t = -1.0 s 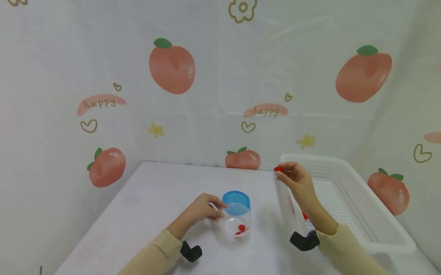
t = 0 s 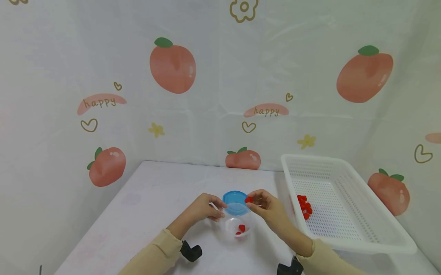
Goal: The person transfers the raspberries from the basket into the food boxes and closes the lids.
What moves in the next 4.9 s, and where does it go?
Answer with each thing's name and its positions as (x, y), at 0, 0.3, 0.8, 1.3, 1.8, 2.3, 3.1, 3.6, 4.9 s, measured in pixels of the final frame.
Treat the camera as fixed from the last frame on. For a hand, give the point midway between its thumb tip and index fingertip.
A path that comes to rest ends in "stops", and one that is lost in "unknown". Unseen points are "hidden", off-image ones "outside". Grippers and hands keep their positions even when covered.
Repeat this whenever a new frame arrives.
red raspberry: (249, 200) (245, 209) (245, 213) (244, 215) (244, 215) (227, 229) stops
right hand: (246, 203) (243, 210) (241, 215) (241, 217) (240, 219) (240, 219) (242, 214) (251, 200) (311, 168)

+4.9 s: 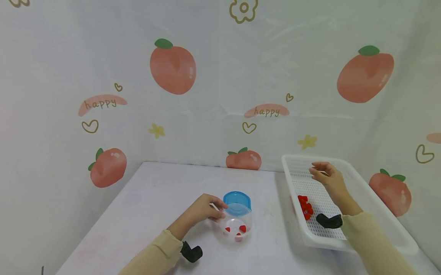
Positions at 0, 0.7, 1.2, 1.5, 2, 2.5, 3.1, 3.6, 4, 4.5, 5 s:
red raspberry: (309, 206) (309, 206) (309, 206) (309, 206) (309, 206) (309, 206) (309, 205) (310, 199) (312, 191) (312, 182) (313, 175)
right hand: (312, 168) (311, 183) (310, 197) (311, 202) (311, 206) (311, 208) (310, 208) (311, 201) (312, 193) (310, 185) (311, 176)

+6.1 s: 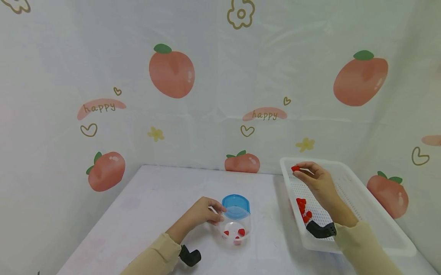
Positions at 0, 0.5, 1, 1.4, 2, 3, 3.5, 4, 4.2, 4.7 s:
red raspberry: (296, 169) (278, 174) (263, 185) (253, 198) (246, 211) (245, 215) (245, 216) (238, 232) stops
right hand: (296, 172) (278, 177) (262, 187) (251, 200) (244, 212) (241, 217) stops

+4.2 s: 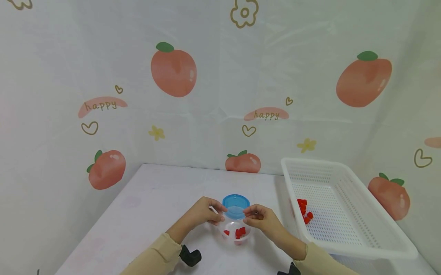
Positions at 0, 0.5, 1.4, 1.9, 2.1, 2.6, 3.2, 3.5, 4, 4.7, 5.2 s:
right hand: (242, 218) (243, 216) (277, 176) (301, 170) (303, 174) (303, 187) (308, 208) (310, 214) (311, 218) (311, 220) (312, 213)

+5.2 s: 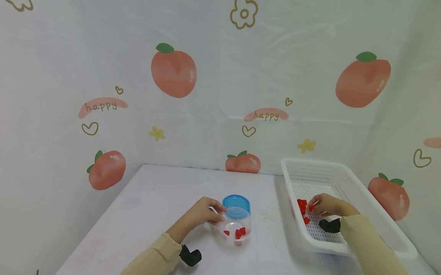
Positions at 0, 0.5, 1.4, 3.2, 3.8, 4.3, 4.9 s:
red raspberry: (311, 208) (312, 191) (315, 166) (258, 193) (250, 210) (248, 214) (246, 216)
right hand: (312, 213) (311, 194) (313, 168) (255, 196) (246, 212) (244, 216) (242, 218)

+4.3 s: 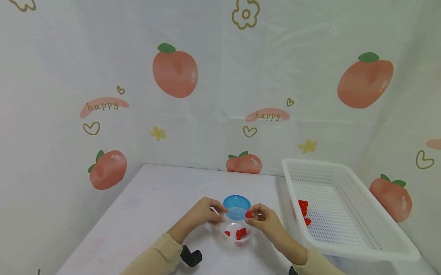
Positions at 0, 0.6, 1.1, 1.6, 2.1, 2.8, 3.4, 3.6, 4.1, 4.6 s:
red raspberry: (249, 215) (247, 217) (230, 225) stops
right hand: (245, 217) (243, 219) (243, 219) (243, 220) (244, 219) (255, 200) (289, 170) (300, 166) (304, 173) (302, 189)

